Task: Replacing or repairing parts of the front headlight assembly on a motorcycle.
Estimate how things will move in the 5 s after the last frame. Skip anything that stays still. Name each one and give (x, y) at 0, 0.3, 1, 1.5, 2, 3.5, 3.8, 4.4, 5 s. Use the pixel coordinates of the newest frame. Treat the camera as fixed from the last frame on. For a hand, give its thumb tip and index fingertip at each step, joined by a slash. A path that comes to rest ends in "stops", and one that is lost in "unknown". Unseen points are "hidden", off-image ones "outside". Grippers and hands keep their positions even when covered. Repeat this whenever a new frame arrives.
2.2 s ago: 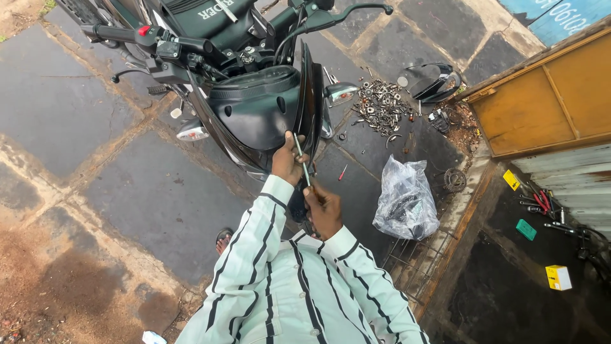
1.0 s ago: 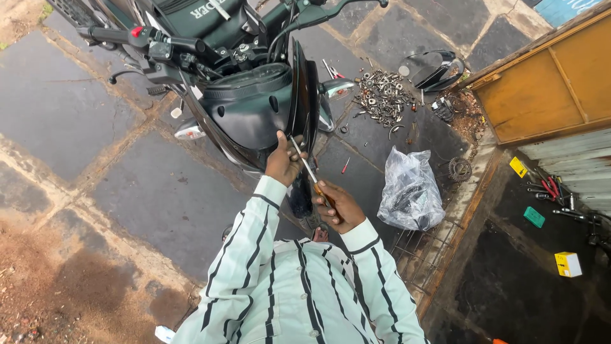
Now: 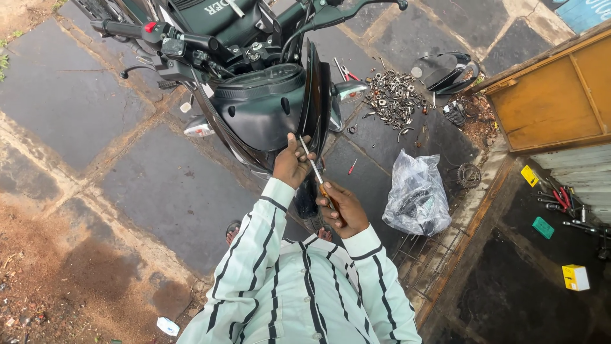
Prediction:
orange-handled screwdriver: (319, 178) (313, 175) (331, 158) (352, 148) (314, 44) (235, 63) stops
small screw: hidden hidden hidden hidden hidden hidden hidden (300, 161) (299, 139)
left hand: (287, 133)/(310, 140) (289, 133)/(308, 139) (287, 125)/(310, 131) (258, 122)/(280, 131) (231, 193)/(245, 193) (239, 154)/(282, 155) (253, 152)/(291, 158) (294, 166)/(298, 160) (284, 149)/(278, 146)
right hand: (327, 183)/(318, 186) (319, 190)/(316, 178) (336, 164)/(341, 159) (359, 155)/(348, 143) (338, 67)/(342, 48) (266, 178)/(258, 162) (282, 179)/(281, 168) (304, 168)/(301, 159) (300, 144)/(303, 136)

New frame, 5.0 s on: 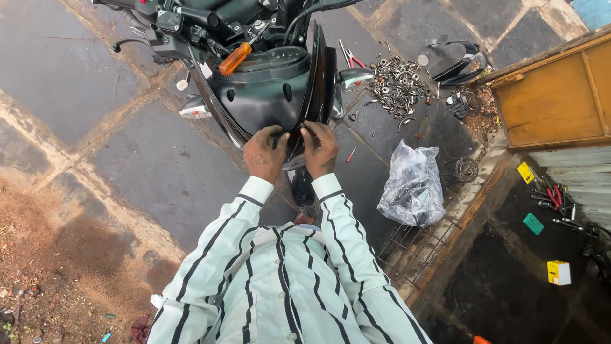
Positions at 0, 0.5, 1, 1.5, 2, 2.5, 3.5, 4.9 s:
left hand: (287, 136)/(280, 132) (293, 134)/(281, 132) (292, 133)/(282, 131) (293, 138)/(281, 134) (296, 135)/(284, 131) (296, 133)/(285, 127) (298, 143)/(288, 137) (293, 118)/(322, 116)
right hand: (303, 130)/(307, 122) (303, 127)/(305, 117) (301, 127)/(302, 118) (299, 126)/(302, 121) (307, 132)/(307, 118) (309, 129)/(308, 118) (313, 130)/(319, 127) (322, 141)/(317, 132)

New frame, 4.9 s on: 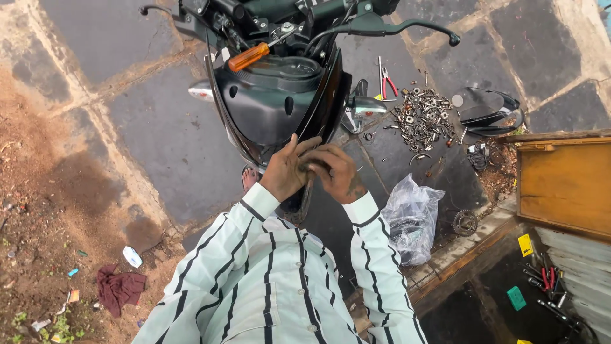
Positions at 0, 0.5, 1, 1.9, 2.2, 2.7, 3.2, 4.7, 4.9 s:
orange-handled screwdriver: (260, 50) (260, 50) (260, 50) (339, 23) (433, 87) (419, 115) (422, 63) (392, 79) (381, 88)
small screw: hidden (336, 118) (345, 82) hidden hidden hidden hidden hidden hidden
left hand: (291, 133)/(321, 139) (307, 89)/(308, 82) (324, 91)/(319, 84) (354, 86)/(347, 74) (352, 86)/(340, 74) (354, 85)/(343, 71) (357, 80)/(345, 65) (354, 89)/(345, 71) (346, 85)/(347, 70)
right hand: (312, 165)/(309, 155) (338, 125)/(341, 114) (351, 90)/(356, 78) (329, 42)/(332, 24) (448, 108)/(456, 98) (426, 134)/(433, 113) (421, 81)/(431, 59) (407, 88)/(387, 73) (387, 108)/(380, 84)

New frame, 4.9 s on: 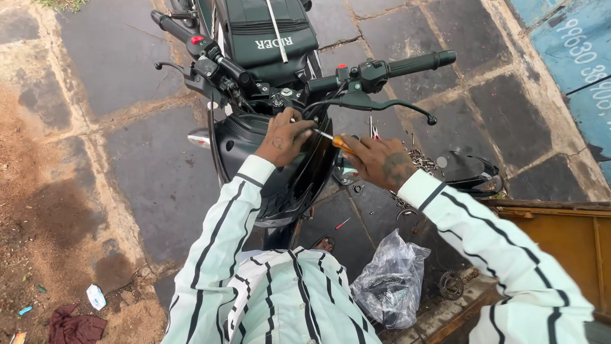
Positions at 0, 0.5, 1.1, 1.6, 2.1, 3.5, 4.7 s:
orange-handled screwdriver: (337, 141) (317, 141) (321, 180) (373, 211) (288, 140) (252, 152) (235, 143)
small screw: hidden hidden hidden hidden hidden (309, 172) (325, 127)
left hand: (312, 137)/(313, 124) (312, 140)/(300, 119) (304, 184)/(299, 103) (306, 162)/(288, 100) (277, 153)/(275, 158) (236, 151)/(248, 152) (313, 134)/(320, 128)
right hand: (346, 160)/(340, 138) (319, 162)/(329, 154) (318, 201)/(317, 194) (374, 237)/(368, 220) (290, 161)/(297, 145) (312, 185)/(309, 162) (329, 139)/(330, 128)

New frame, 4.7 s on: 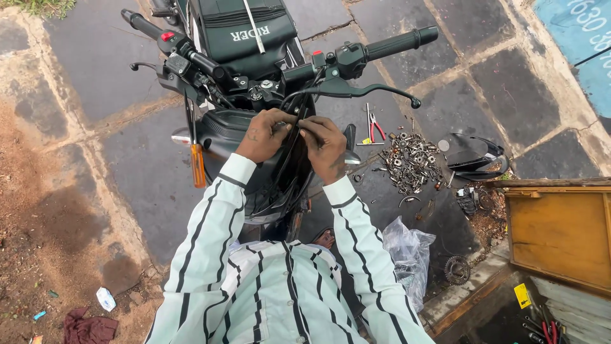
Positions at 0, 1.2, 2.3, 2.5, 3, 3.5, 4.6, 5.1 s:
small screw: (297, 118) (295, 106) hidden hidden hidden hidden hidden hidden
left hand: (288, 126)/(294, 119) (291, 129)/(297, 117) (293, 132)/(297, 124) (289, 134)/(295, 126) (285, 131)/(292, 124) (285, 132)/(291, 125) (285, 133)/(289, 136) (287, 134)/(293, 126)
right hand: (302, 130)/(302, 119) (300, 125)/(304, 123) (297, 140)/(300, 128) (293, 139)/(297, 127) (309, 136)/(310, 133) (305, 138)/(306, 136) (307, 134)/(308, 132) (309, 132)/(311, 132)

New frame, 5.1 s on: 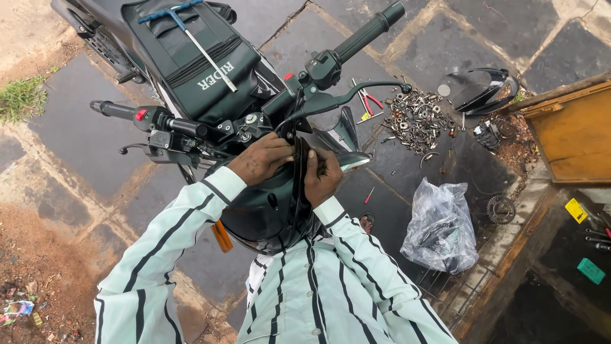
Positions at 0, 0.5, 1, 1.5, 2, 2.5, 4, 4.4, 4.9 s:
orange-handled screwdriver: (220, 232) (220, 232) (220, 232) (220, 232) (220, 232) (220, 232) (214, 129) (209, 117) (202, 110)
left hand: (291, 162)/(294, 153) (293, 157)/(294, 166) (295, 153)/(296, 146) (287, 146)/(287, 152) (286, 145)/(290, 147) (289, 151)/(291, 155) (289, 132)/(299, 129) stops
right hand: (312, 152)/(313, 150) (312, 152)/(313, 150) (311, 146)/(317, 142) (300, 156)/(308, 152) (279, 163)/(291, 155) (283, 153)/(291, 151) (220, 162)/(241, 163) (219, 152)/(241, 153) (212, 148)/(236, 148)

